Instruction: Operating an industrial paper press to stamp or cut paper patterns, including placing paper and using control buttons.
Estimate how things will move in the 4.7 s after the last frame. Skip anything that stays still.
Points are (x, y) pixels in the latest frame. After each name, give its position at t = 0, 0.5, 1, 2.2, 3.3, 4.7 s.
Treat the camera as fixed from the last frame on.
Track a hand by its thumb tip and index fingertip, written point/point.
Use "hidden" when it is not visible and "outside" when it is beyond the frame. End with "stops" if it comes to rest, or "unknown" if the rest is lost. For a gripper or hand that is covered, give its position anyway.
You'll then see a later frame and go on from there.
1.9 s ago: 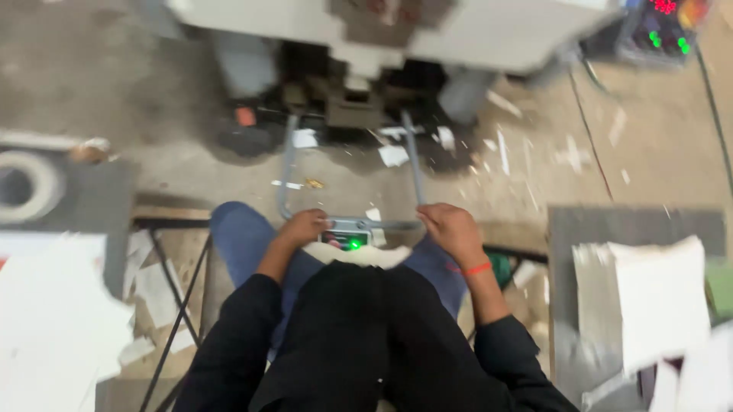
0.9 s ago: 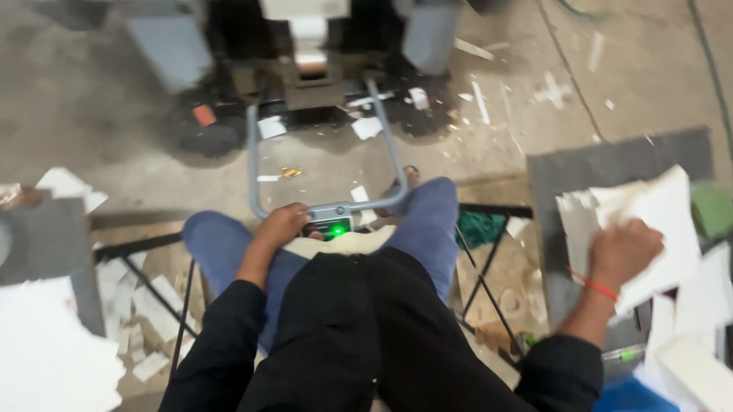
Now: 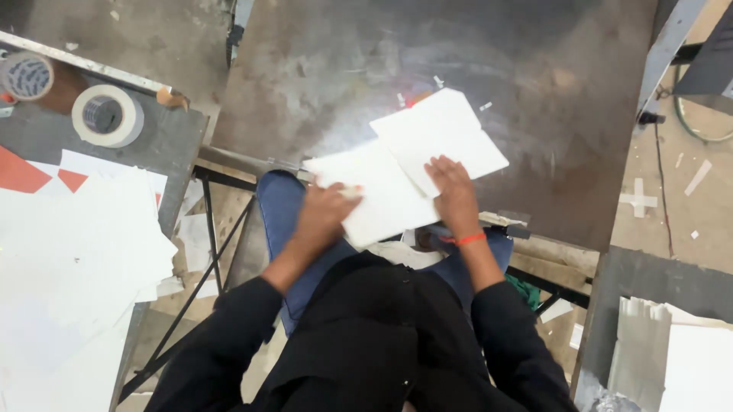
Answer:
white die-cut paper sheet: (372, 195) (64, 241) (75, 251) hidden hidden hidden
white die-cut paper sheet: (440, 140) (439, 126) (438, 132) hidden (460, 104) (78, 277)
white die-cut paper sheet: (699, 372) (699, 372) (699, 372) outside (653, 194) (438, 129)
left hand: (346, 212)/(362, 196) (113, 284)/(104, 271) (275, 238)/(267, 218) (370, 218)/(369, 217) (458, 175)/(460, 162) (231, 260)/(199, 240)
right hand: (445, 190)/(428, 166) (451, 177)/(429, 154) (426, 184)/(428, 143) (686, 363)/(708, 370) (607, 255)/(612, 241) (427, 183)/(433, 145)

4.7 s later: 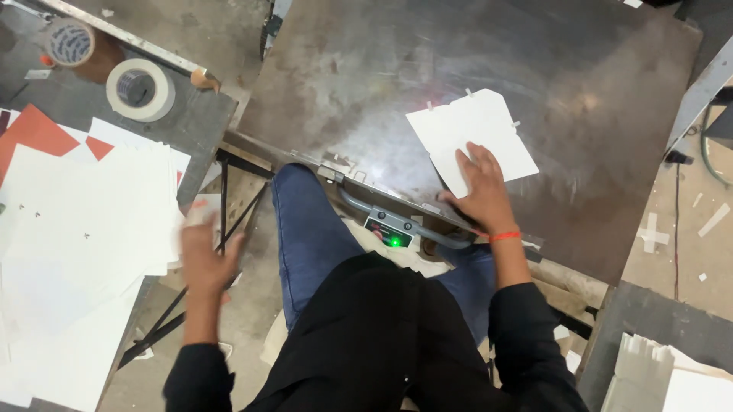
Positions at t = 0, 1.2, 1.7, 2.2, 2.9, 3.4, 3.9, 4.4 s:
white die-cut paper sheet: (472, 137) hidden hidden (530, 66) (366, 204) (94, 235) (102, 238) (102, 238)
white die-cut paper sheet: (699, 391) hidden hidden outside (504, 195) (483, 199) (487, 176) (565, 84)
left hand: (245, 238)/(216, 214) (377, 218)/(374, 217) (374, 233)/(368, 230) (407, 245)/(409, 241) (342, 220)/(355, 205) (160, 275)/(117, 264) (374, 269)/(373, 257) (378, 255)/(363, 250)

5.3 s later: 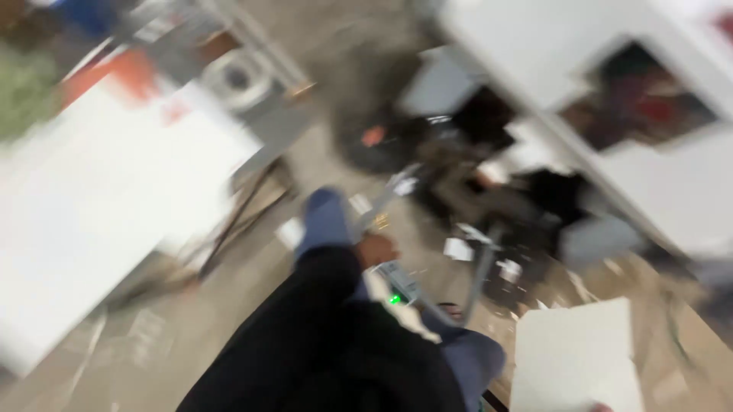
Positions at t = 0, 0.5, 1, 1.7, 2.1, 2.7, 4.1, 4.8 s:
white die-cut paper sheet: hidden hidden outside (501, 305) (517, 295) (531, 273) (531, 268) (545, 240)
left hand: (399, 257)/(388, 254) (393, 252)/(384, 254) (431, 255)/(428, 244) (463, 297)/(465, 306) (482, 251)/(487, 252) (489, 229)/(491, 228) (488, 231)/(495, 222) (466, 216)/(475, 202)

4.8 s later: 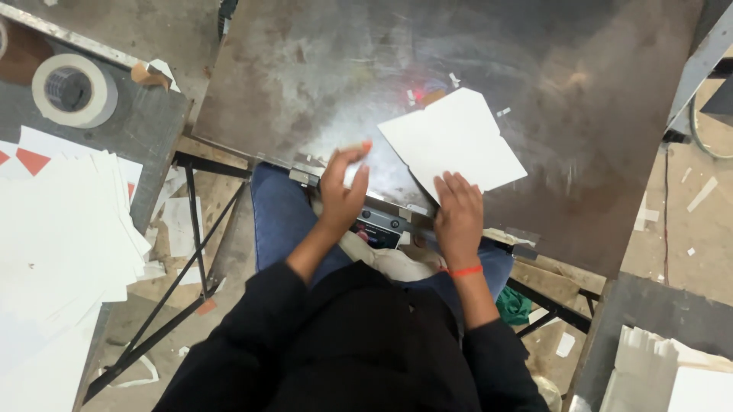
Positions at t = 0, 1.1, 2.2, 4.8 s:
white die-cut paper sheet: (454, 143) (454, 131) (481, 141) (471, 126)
left hand: (364, 166)/(364, 148) (389, 234)/(400, 222) (400, 231)/(394, 221) (377, 207)/(369, 208)
right hand: (448, 202)/(438, 179) (456, 187)/(439, 160) (462, 156)/(471, 144) (679, 378)/(692, 378)

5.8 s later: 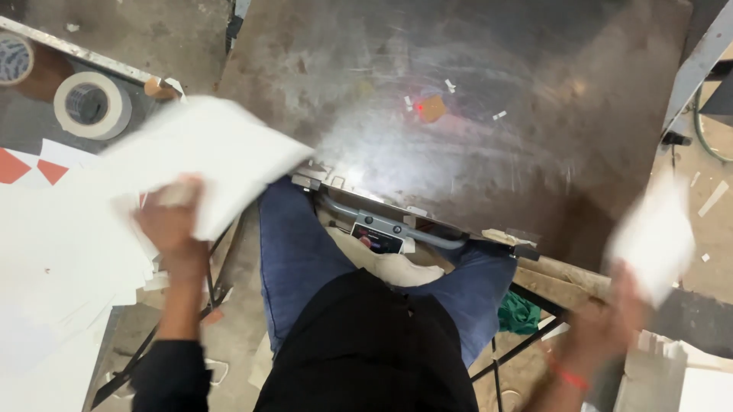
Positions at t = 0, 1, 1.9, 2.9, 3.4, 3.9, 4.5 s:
white die-cut paper sheet: (200, 160) (86, 231) stops
white die-cut paper sheet: (655, 238) (446, 125) (438, 129) (437, 137) (439, 135) (442, 114) (536, 68)
left hand: (202, 209)/(208, 186) (412, 248)/(414, 233) (391, 237)/(401, 218) (391, 243)/(404, 220) (393, 238)/(406, 217) (394, 243)/(404, 219) (394, 242)/(399, 223)
right hand: (605, 289)/(621, 281) (464, 184)/(441, 159) (431, 196)/(438, 153) (443, 128)/(446, 99) (443, 127)/(450, 96) (466, 161)/(472, 141) (491, 185)/(515, 164)

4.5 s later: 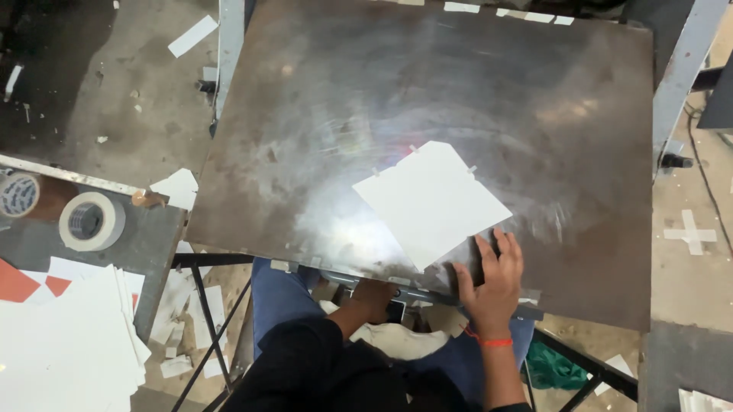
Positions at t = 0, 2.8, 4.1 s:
white die-cut paper sheet: (432, 201) (432, 201) (64, 338)
left hand: (384, 316)/(390, 293) (407, 342)/(420, 324) (131, 369)/(102, 358)

